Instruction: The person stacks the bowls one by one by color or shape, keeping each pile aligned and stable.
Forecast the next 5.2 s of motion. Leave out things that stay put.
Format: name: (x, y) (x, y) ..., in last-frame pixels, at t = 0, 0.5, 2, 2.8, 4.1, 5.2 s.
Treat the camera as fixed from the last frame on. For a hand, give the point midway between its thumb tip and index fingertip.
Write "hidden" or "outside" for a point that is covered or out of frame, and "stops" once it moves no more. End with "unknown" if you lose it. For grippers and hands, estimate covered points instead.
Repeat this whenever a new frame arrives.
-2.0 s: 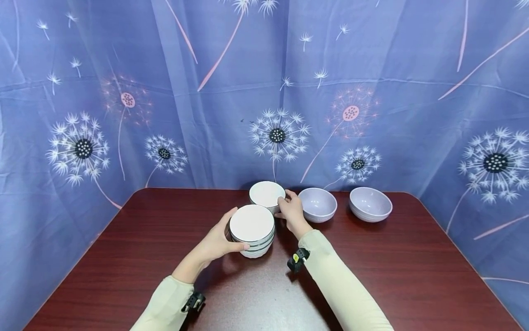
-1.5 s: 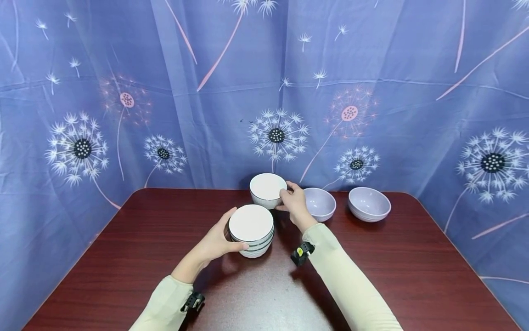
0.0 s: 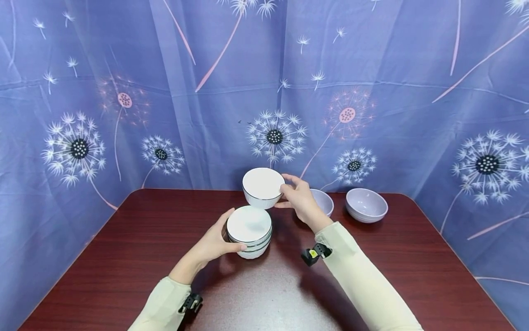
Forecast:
white bowl with dark rim: (263, 188) (256, 194) (245, 216) (245, 219) stops
left hand: (242, 227) (242, 226) (245, 226) (244, 227) (243, 224) (240, 200)
right hand: (284, 182) (278, 188) (266, 204) (268, 207) (272, 209) (300, 197)

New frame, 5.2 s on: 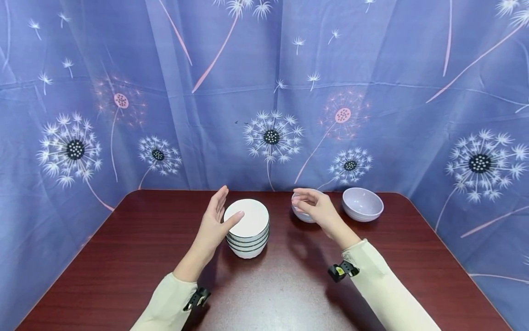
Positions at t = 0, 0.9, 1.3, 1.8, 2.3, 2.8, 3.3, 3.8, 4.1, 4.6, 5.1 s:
left hand: (237, 200) (279, 186) (304, 190) (309, 199) (302, 204) (301, 207) (301, 209) (301, 209) (301, 209) (301, 211) (301, 214)
right hand: (297, 197) (348, 190) (370, 191) (389, 196) (388, 204) (384, 209) stops

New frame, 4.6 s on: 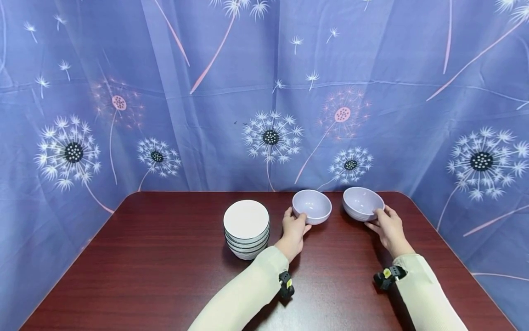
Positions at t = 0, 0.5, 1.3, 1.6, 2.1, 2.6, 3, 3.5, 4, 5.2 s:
lavender bowl: (312, 207) (312, 209) (311, 214) (312, 217) (313, 223) (312, 231) (310, 234) stops
left hand: (301, 211) (301, 215) (299, 219) (297, 222) (298, 228) (296, 235) (295, 238) (294, 239) (293, 240) (297, 233)

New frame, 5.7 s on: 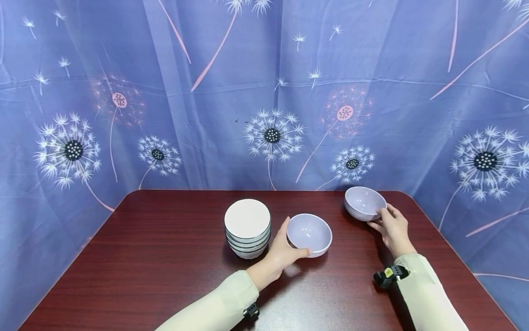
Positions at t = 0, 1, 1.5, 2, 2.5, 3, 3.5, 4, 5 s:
lavender bowl: (309, 234) (309, 235) (309, 235) (309, 235) (309, 237) (309, 242) (310, 248) (313, 251) (314, 251)
lavender bowl: (365, 203) (353, 201) (343, 200) (333, 203) (325, 208) (319, 213) (311, 222) (309, 226) (310, 227)
right hand: (385, 208) (373, 201) (363, 200) (352, 200) (345, 202) (339, 205) (330, 211) stops

